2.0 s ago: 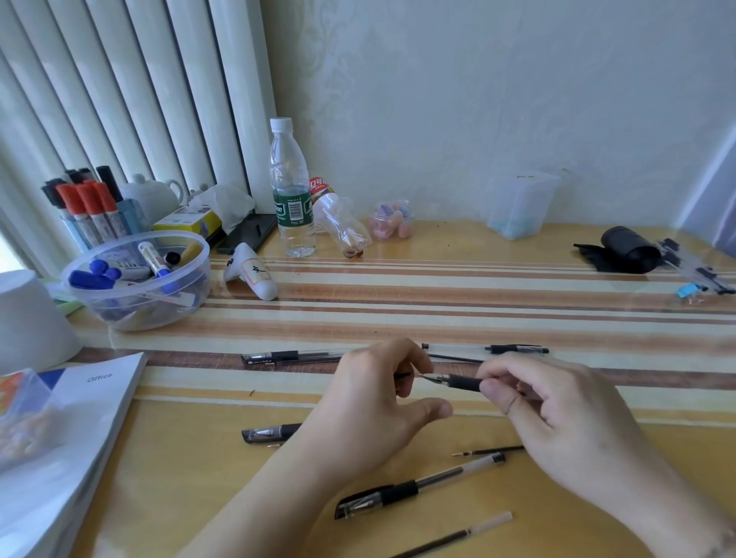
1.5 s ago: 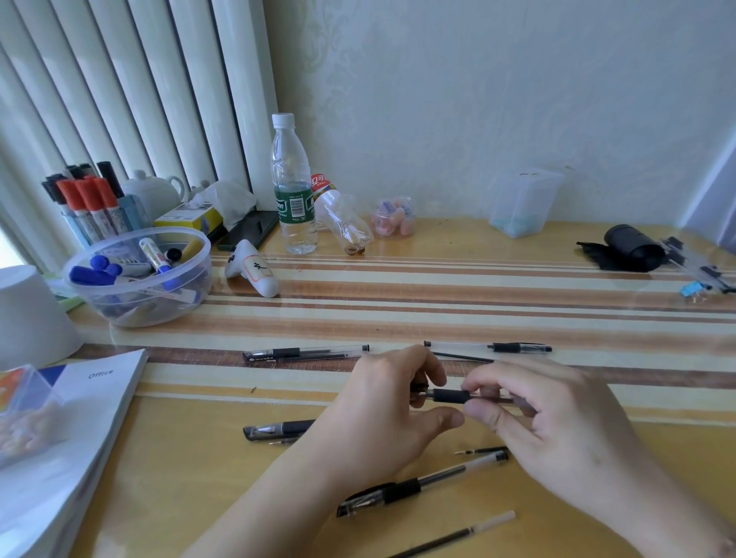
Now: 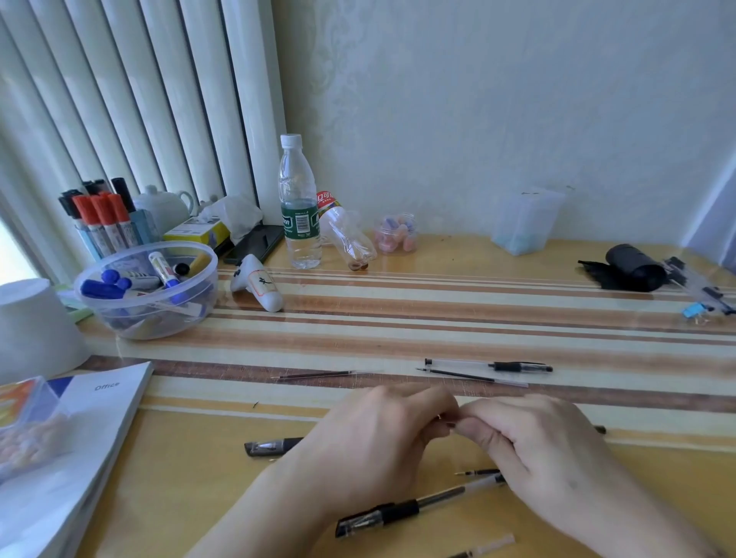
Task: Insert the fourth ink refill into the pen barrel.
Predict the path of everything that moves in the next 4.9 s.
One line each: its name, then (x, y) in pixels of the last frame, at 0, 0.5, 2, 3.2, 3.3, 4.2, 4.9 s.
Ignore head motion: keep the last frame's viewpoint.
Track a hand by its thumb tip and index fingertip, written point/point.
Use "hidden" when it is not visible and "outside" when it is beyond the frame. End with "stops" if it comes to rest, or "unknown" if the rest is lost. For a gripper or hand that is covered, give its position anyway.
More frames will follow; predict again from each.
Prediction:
black-grip clear gel pen: (450, 420) (465, 406) (541, 375) (498, 381) (499, 385) (489, 412) (489, 406)
thin black ink refill: (328, 374) (328, 374) (471, 366) (423, 370) (422, 372) (435, 387) hidden
left hand: (446, 419)/(458, 419) (428, 392)/(405, 414) (363, 354)/(364, 356) (385, 361)/(393, 368) (384, 364)/(394, 371) (426, 375)/(426, 373) (428, 375)/(425, 355)
right hand: (458, 415)/(452, 430) (483, 404)/(468, 404) (510, 374)/(525, 412) (474, 379)/(446, 360) (475, 381)/(445, 369) (447, 411)/(447, 400) (456, 401)/(446, 385)

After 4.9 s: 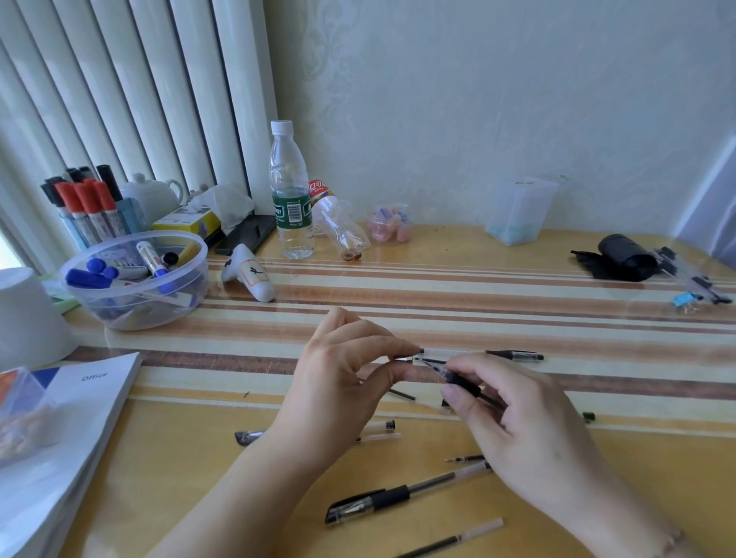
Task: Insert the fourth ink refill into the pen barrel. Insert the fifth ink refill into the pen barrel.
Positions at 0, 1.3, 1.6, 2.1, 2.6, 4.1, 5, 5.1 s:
black-grip clear gel pen: (478, 392) (469, 397) (463, 397) (473, 375) (472, 375) (376, 383) (330, 364) (331, 366)
black-grip clear gel pen: (481, 354) (481, 354) (481, 354) (481, 354) (481, 354) (481, 354) (505, 323) (535, 283)
clear pen cap with black clip: hidden hidden hidden (369, 351) (393, 356) hidden hidden hidden
clear pen cap with black clip: (528, 357) (528, 357) (528, 357) (528, 357) (528, 357) (528, 357) (551, 329) (584, 303)
left hand: (419, 363)/(416, 343) (426, 385)/(426, 369) (424, 387)/(424, 377) (351, 373)/(401, 301) (390, 372)/(395, 348) (379, 378)/(384, 370) (320, 355)/(332, 346) (315, 352)/(332, 349)
right hand: (446, 388)/(437, 373) (445, 408)/(455, 409) (443, 401)/(459, 412) (466, 388)/(458, 372) (470, 389)/(465, 372) (537, 334)/(533, 315) (563, 324)/(557, 325) (604, 299)/(589, 298)

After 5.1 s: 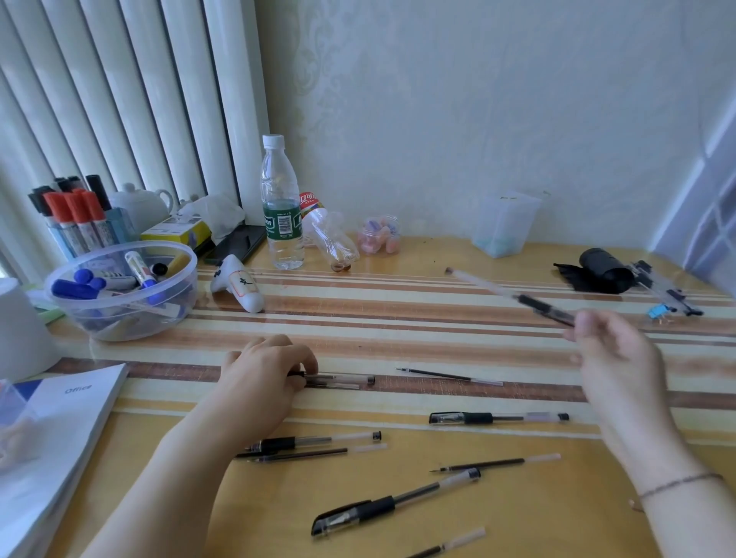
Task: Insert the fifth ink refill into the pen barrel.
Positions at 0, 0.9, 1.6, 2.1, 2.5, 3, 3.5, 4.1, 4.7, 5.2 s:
black-grip clear gel pen: (319, 377) (296, 378) stops
black-grip clear gel pen: (515, 297) (426, 395) (426, 413) (438, 400) (433, 397) (445, 399) (519, 339) (509, 372) (505, 356) (499, 362)
clear pen cap with black clip: (560, 316) (402, 391) hidden hidden hidden hidden hidden hidden hidden hidden
thin black ink refill: (451, 376) (451, 376) (451, 376) (451, 376) (451, 376) (451, 376) (451, 376) (451, 376) (454, 359) (430, 367)
thin black ink refill: hidden hidden hidden hidden hidden hidden (382, 354) (445, 391) stops
left hand: (304, 363)/(321, 360) (422, 409)/(430, 380) (415, 414)/(416, 412) (404, 389)/(390, 408) (392, 387)/(365, 419) (395, 376)/(377, 413) (341, 333)/(336, 364) (360, 342)/(365, 343) (378, 370)/(379, 358) (388, 372)/(390, 359)
right hand: (581, 312)/(567, 311) (429, 407)/(405, 366) (434, 406)/(423, 410) (451, 391)/(444, 411) (445, 400)/(443, 392) (440, 409)/(461, 407) (526, 354)/(528, 361) (496, 377)/(510, 400) (499, 363)/(498, 361) (493, 371)/(487, 366)

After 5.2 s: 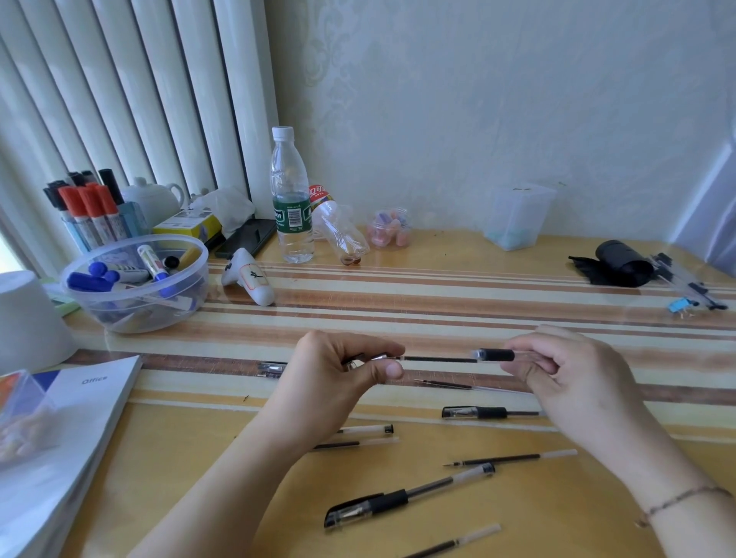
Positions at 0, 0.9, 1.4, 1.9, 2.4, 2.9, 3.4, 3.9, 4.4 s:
black-grip clear gel pen: (515, 356) (524, 339) (509, 355) (453, 396) (463, 408) (484, 357) (522, 347) (500, 355) (430, 325)
clear pen cap with black clip: hidden hidden hidden hidden hidden (368, 341) (408, 367) (430, 397) (372, 337)
thin black ink refill: (449, 359) (421, 334) (418, 364) hidden hidden hidden hidden hidden hidden
left hand: (401, 365)/(402, 352) (374, 344)/(381, 356) (385, 366)/(386, 365) (411, 388)/(422, 346) (406, 382)/(443, 368) (366, 359)/(382, 312) (404, 374)/(438, 374) (429, 396)/(458, 398) (349, 307)/(443, 311)
right hand: (508, 365)/(501, 360) (525, 342)/(502, 345) (523, 363)/(500, 343) (457, 398)/(454, 370) (480, 382)/(497, 439) (500, 356)/(497, 361) (550, 331)/(562, 300) (531, 341)/(554, 319) (521, 376)/(492, 304)

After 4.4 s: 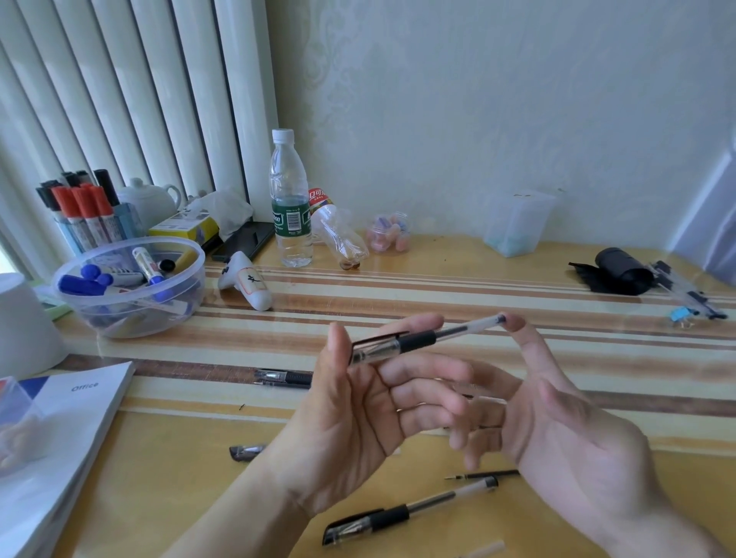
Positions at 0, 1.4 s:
black-grip clear gel pen: (302, 380) (333, 384)
black-grip clear gel pen: (435, 336) (477, 380)
clear pen cap with black clip: (375, 347) (430, 371)
left hand: (352, 317)/(448, 321) (349, 385)/(350, 363)
right hand: (530, 391)/(497, 314) (508, 390)/(510, 383)

